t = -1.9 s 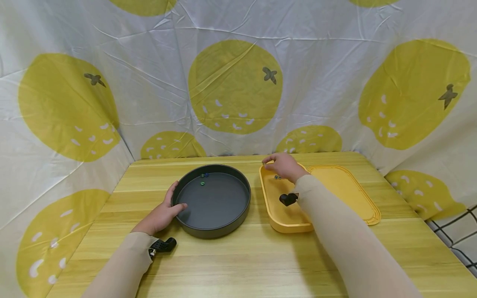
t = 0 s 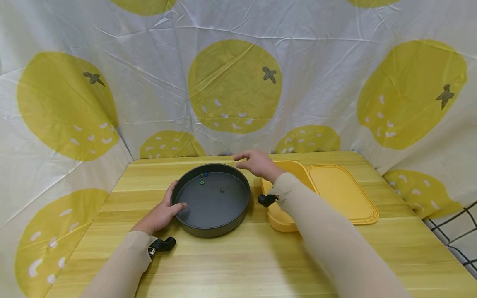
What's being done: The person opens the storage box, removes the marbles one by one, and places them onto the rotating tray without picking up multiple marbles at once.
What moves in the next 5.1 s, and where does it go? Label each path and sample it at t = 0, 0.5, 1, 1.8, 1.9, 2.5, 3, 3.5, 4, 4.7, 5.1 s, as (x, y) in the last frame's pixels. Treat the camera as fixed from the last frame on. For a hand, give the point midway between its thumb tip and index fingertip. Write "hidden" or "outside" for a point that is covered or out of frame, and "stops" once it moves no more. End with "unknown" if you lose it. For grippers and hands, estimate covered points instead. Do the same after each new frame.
blue glass marble: hidden (276, 176) (276, 176) (276, 176) (276, 176) (276, 177) (273, 171) (262, 163) (242, 167) (200, 185) (200, 185)
right hand: (240, 163) (270, 165) (278, 172) (280, 177) (280, 178) (280, 180) (278, 173) (265, 164) (245, 168) (237, 170) (256, 166)

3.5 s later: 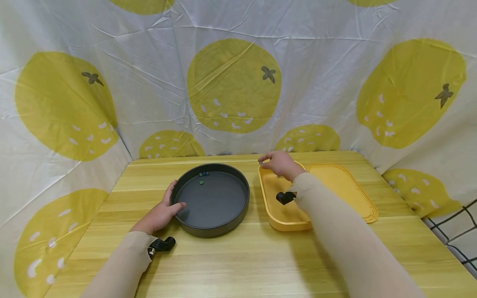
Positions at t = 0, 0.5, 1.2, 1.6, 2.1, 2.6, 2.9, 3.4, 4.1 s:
blue glass marble: (261, 163) (241, 166) (198, 185) stops
right hand: (265, 164) (245, 168) (236, 170) (255, 166) (278, 169) (283, 173) (284, 175) (286, 178) (278, 170)

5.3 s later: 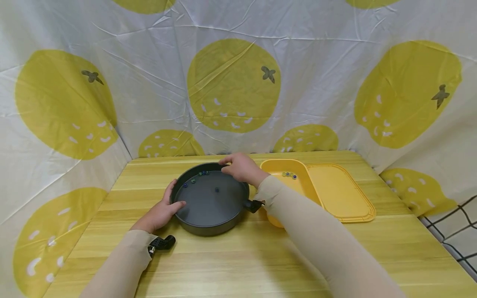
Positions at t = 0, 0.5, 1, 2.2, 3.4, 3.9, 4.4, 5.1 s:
left hand: (184, 191) (184, 191) (184, 191) (263, 173) (299, 177) (301, 178) (304, 184) (305, 185)
right hand: (225, 167) (265, 151) (309, 170) (313, 194) stops

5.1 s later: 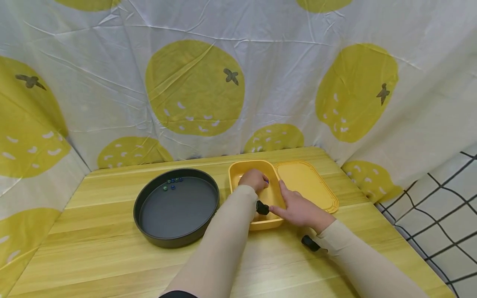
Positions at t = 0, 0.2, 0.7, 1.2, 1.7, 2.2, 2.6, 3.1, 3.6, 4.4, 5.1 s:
bright blue glass marble: (266, 180) (266, 180) (242, 165) (196, 182) (178, 188) (173, 191) (171, 192) (168, 200) stops
left hand: (274, 184) (273, 182) (249, 166) (204, 180) (185, 186) (183, 189) (182, 189) (187, 183) (234, 174) (267, 175) (269, 178)

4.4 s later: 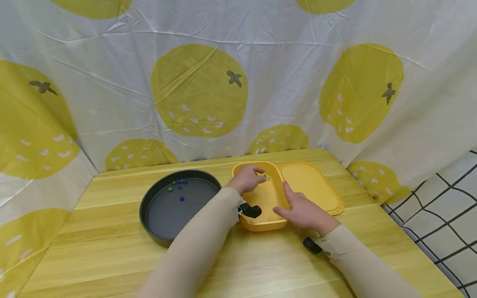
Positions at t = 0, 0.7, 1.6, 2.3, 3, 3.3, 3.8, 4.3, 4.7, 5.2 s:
yellow-green glass marble: hidden hidden hidden (270, 181) (269, 181) (269, 180) (270, 178) (253, 166) (217, 168) (182, 183)
left hand: (271, 176) (273, 178) (277, 184) (277, 184) (278, 185) (278, 185) (279, 180) (262, 166) (228, 168) (193, 183)

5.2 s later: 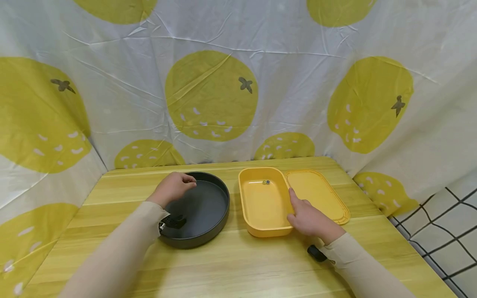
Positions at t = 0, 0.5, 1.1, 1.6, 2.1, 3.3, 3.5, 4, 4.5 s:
yellow-green glass marble: (195, 183) (187, 190) (197, 187) (211, 184) stops
left hand: (201, 184) (193, 191) (219, 181) (267, 177) (277, 186) (284, 201) (283, 200) stops

